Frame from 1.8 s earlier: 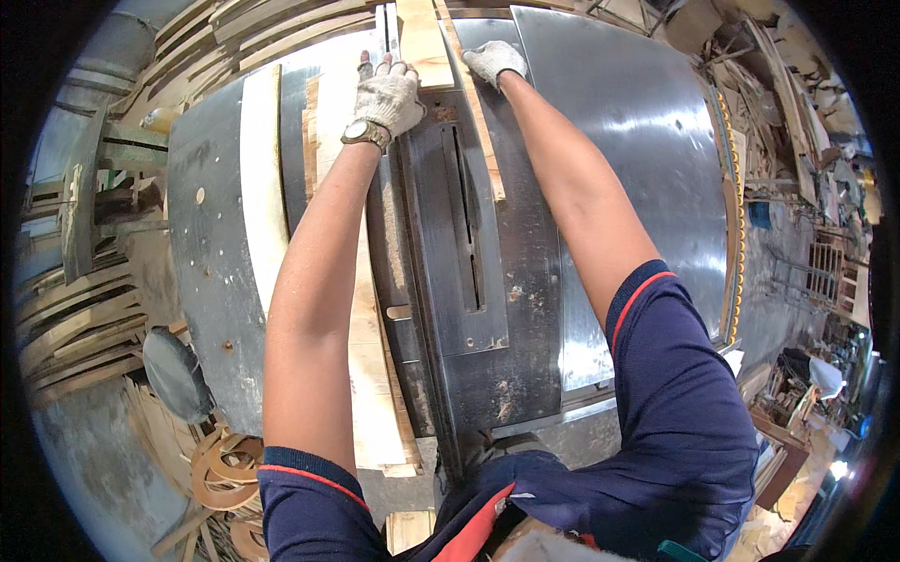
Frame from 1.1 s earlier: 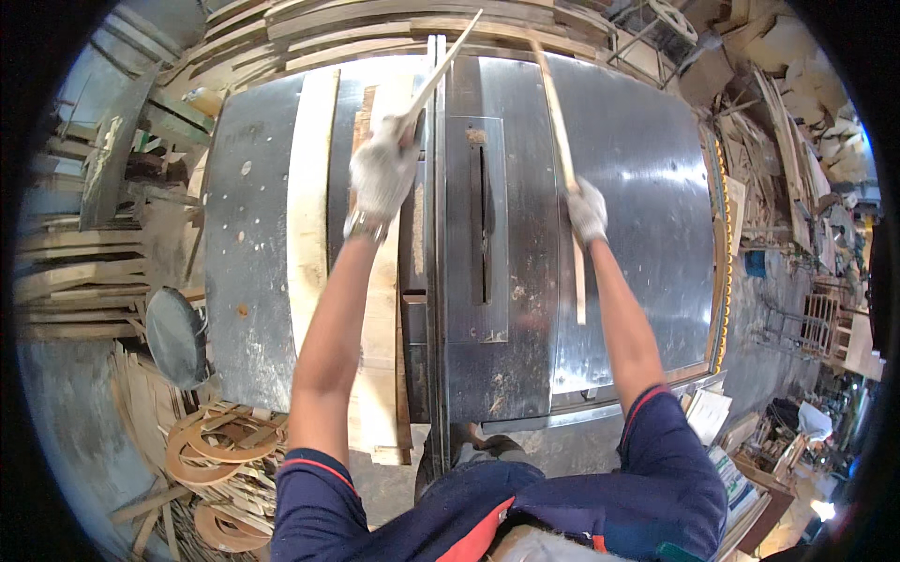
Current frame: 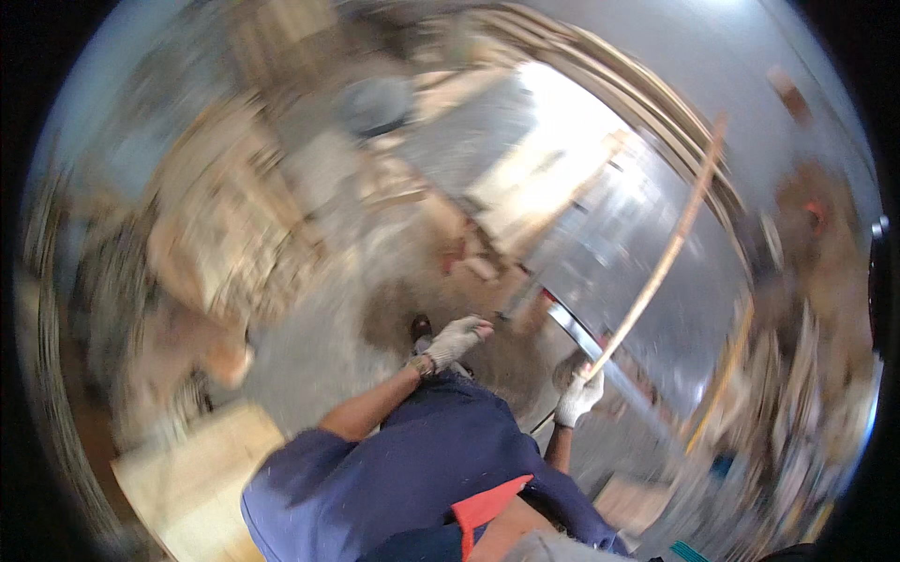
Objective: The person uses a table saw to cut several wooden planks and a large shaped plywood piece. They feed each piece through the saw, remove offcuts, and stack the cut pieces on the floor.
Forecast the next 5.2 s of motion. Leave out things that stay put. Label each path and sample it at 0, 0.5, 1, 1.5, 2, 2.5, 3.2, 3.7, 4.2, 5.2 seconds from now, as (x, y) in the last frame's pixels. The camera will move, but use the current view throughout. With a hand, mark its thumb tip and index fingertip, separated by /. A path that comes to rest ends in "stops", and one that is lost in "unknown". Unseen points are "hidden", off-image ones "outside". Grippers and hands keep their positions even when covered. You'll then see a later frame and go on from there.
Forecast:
thin wooden offcut strip: (655, 274) (315, 148) (212, 266) (220, 223) hidden hidden hidden hidden hidden hidden
stack of plywood planks: (548, 201) (548, 201) (548, 201) (548, 201) (548, 201) (550, 209) (564, 198) (540, 210) (467, 304) (556, 401)
left hand: (490, 334)/(490, 326) (329, 306)/(323, 297) (265, 326)/(263, 328) (257, 239)/(237, 247) (358, 262)/(353, 259) (481, 212)/(473, 217) (488, 230)/(486, 239) (494, 199)/(493, 213) (484, 278)/(512, 269) (617, 361)/(615, 374)
right hand: (588, 364)/(581, 369) (321, 186)/(302, 200) (308, 284)/(313, 281) (358, 262)/(360, 262) (502, 243)/(517, 241) (518, 260)/(525, 274) (510, 256)/(522, 279) (465, 296)/(482, 305) (386, 407)/(416, 439) (472, 531)/(477, 519)

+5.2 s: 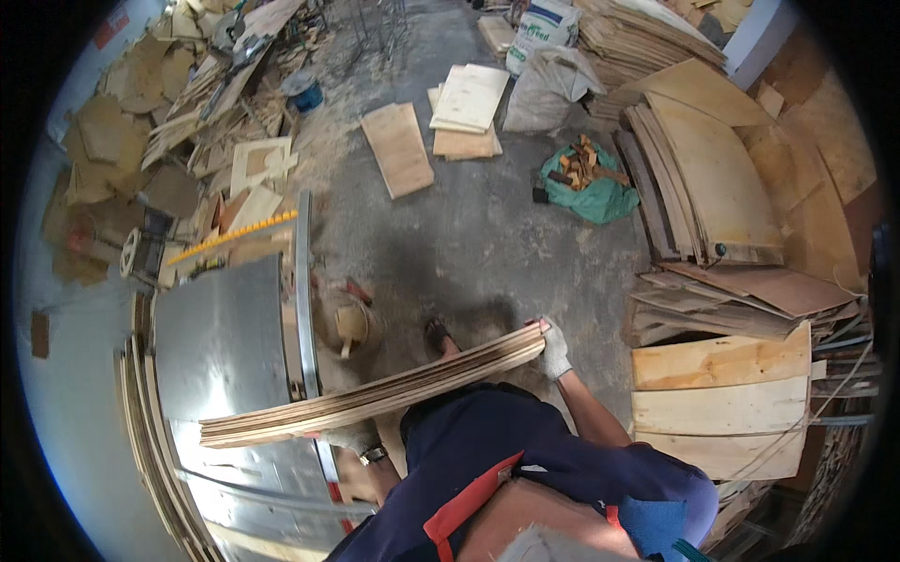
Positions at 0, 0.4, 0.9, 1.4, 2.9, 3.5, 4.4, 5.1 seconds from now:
stack of plywood planks: (380, 396) (326, 291) (290, 213) (295, 182) (425, 101) (453, 49) (480, 39) (480, 39)
left hand: (303, 426)/(312, 391) (264, 287)/(296, 255) (246, 199)/(265, 185) (259, 178)/(277, 171) (363, 63)/(359, 72) (405, 36)/(401, 42) (398, 20)/(392, 28) (426, 13)/(423, 18)
right hand: (545, 319)/(531, 321) (511, 271)/(503, 275) (426, 187)/(416, 164) (394, 124)/(387, 114) (422, 90)/(429, 98) (444, 34)/(452, 40) (492, 28)/(503, 33) (471, 20)/(473, 28)

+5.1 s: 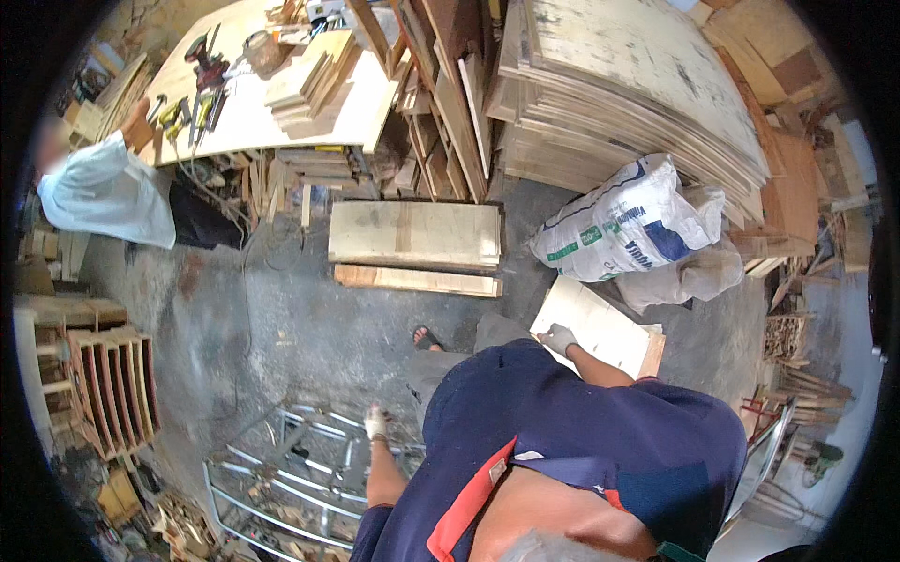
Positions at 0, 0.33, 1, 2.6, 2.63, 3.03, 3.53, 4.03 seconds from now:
large plywood sheet with curved cutout: hidden hidden hidden (482, 264) (485, 267) (508, 286) (511, 251) (494, 279)
left hand: (372, 399)/(378, 403) (314, 312)/(314, 311) (483, 73)/(470, 55) (456, 378)/(443, 378) (459, 385)/(446, 385) (513, 340)/(512, 357) (483, 345)/(494, 362) (463, 309)/(468, 327)
right hand: (537, 334)/(549, 332) (523, 277)/(528, 282) (457, 99)/(462, 98) (442, 410)/(452, 402) (446, 417)/(456, 409) (533, 395)/(545, 380) (541, 292)/(542, 279) (540, 287)/(542, 290)

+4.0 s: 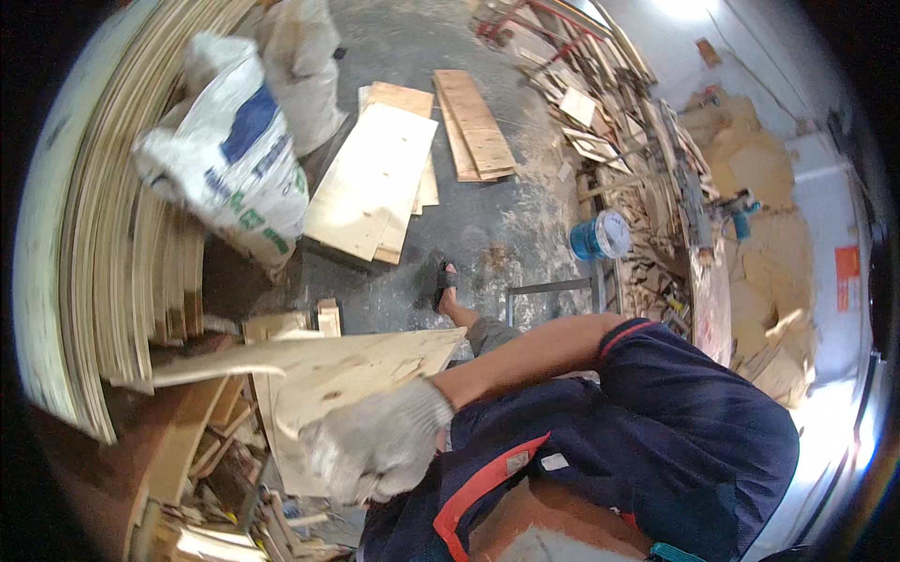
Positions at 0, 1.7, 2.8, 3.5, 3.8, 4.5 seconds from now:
large plywood sheet with curved cutout: (330, 386) outside outside outside outside outside
left hand: (362, 364)/(379, 351) outside/(442, 4) outside outside outside outside
right hand: (373, 503)/(371, 487) (646, 64)/(671, 78) outside outside outside/(531, 4) outside

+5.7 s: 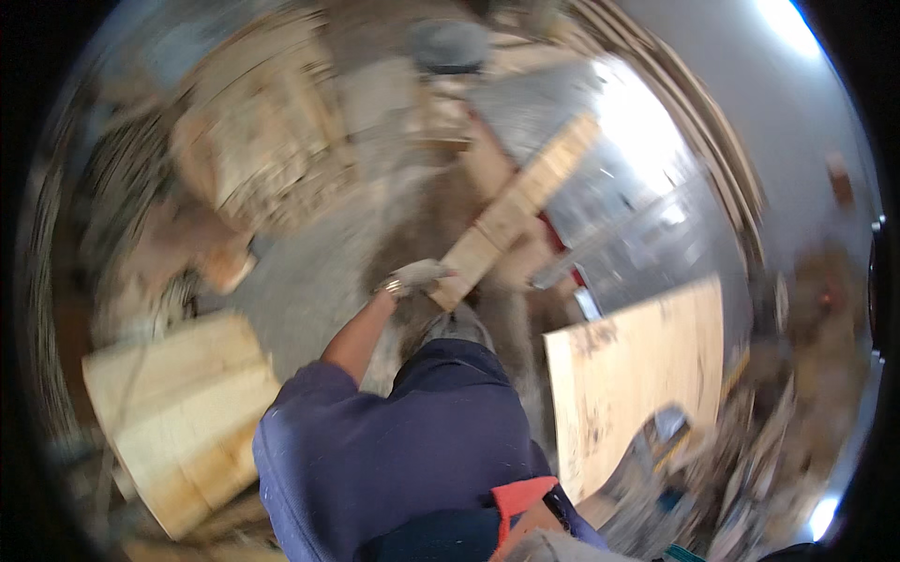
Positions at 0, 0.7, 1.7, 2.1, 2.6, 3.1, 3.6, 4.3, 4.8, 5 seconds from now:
pale wooden plank: (516, 208) (192, 289) hidden hidden hidden hidden hidden hidden hidden hidden
large plywood sheet with curved cutout: (626, 372) (626, 372) (626, 372) (626, 372) (626, 372) (625, 422) (539, 472) (566, 419) (584, 385) (594, 371)
left hand: (448, 264)/(445, 271) (253, 363)/(259, 367) (276, 324)/(286, 333) (352, 318)/(351, 317) (538, 298)/(532, 284) (528, 343)/(509, 330) (395, 397)/(379, 386) (414, 361)/(396, 350) (425, 346)/(411, 347) (436, 339)/(418, 340)
right hand: (528, 427)/(535, 430) (481, 363)/(488, 360) (400, 429)/(411, 432) (389, 457)/(387, 456) (533, 492)/(528, 475) (549, 505)/(548, 489) (492, 539)/(490, 523) (514, 504)/(511, 488) (516, 495)/(512, 480) (522, 489)/(519, 474)

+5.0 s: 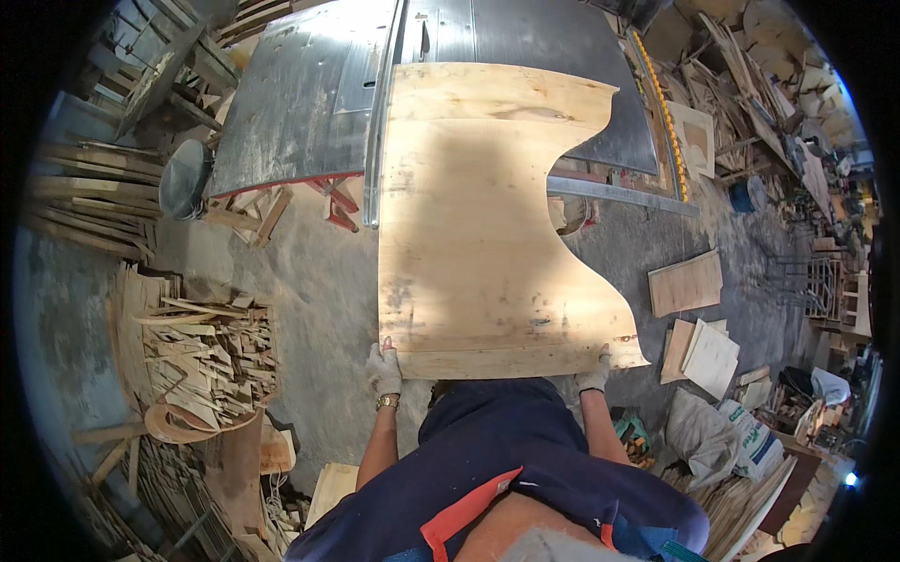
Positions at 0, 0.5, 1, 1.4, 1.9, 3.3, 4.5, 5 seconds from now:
large plywood sheet with curved cutout: (478, 222) (478, 196) (477, 174) (475, 148) (477, 125) (475, 72) (477, 65) (480, 49)
left hand: (389, 339)/(386, 353) (384, 317)/(378, 324) (387, 297)/(375, 302) (415, 300)/(407, 266) (413, 262)/(405, 233) (412, 199)/(409, 169) (387, 145)/(389, 118) (390, 120)/(389, 105)
right hand: (607, 344)/(593, 335) (605, 327)/(592, 320) (606, 306)/(593, 299) (605, 287)/(593, 281) (604, 259)/(590, 254) (467, 207)/(465, 185) (463, 151)/(460, 126) (467, 121)/(460, 100)

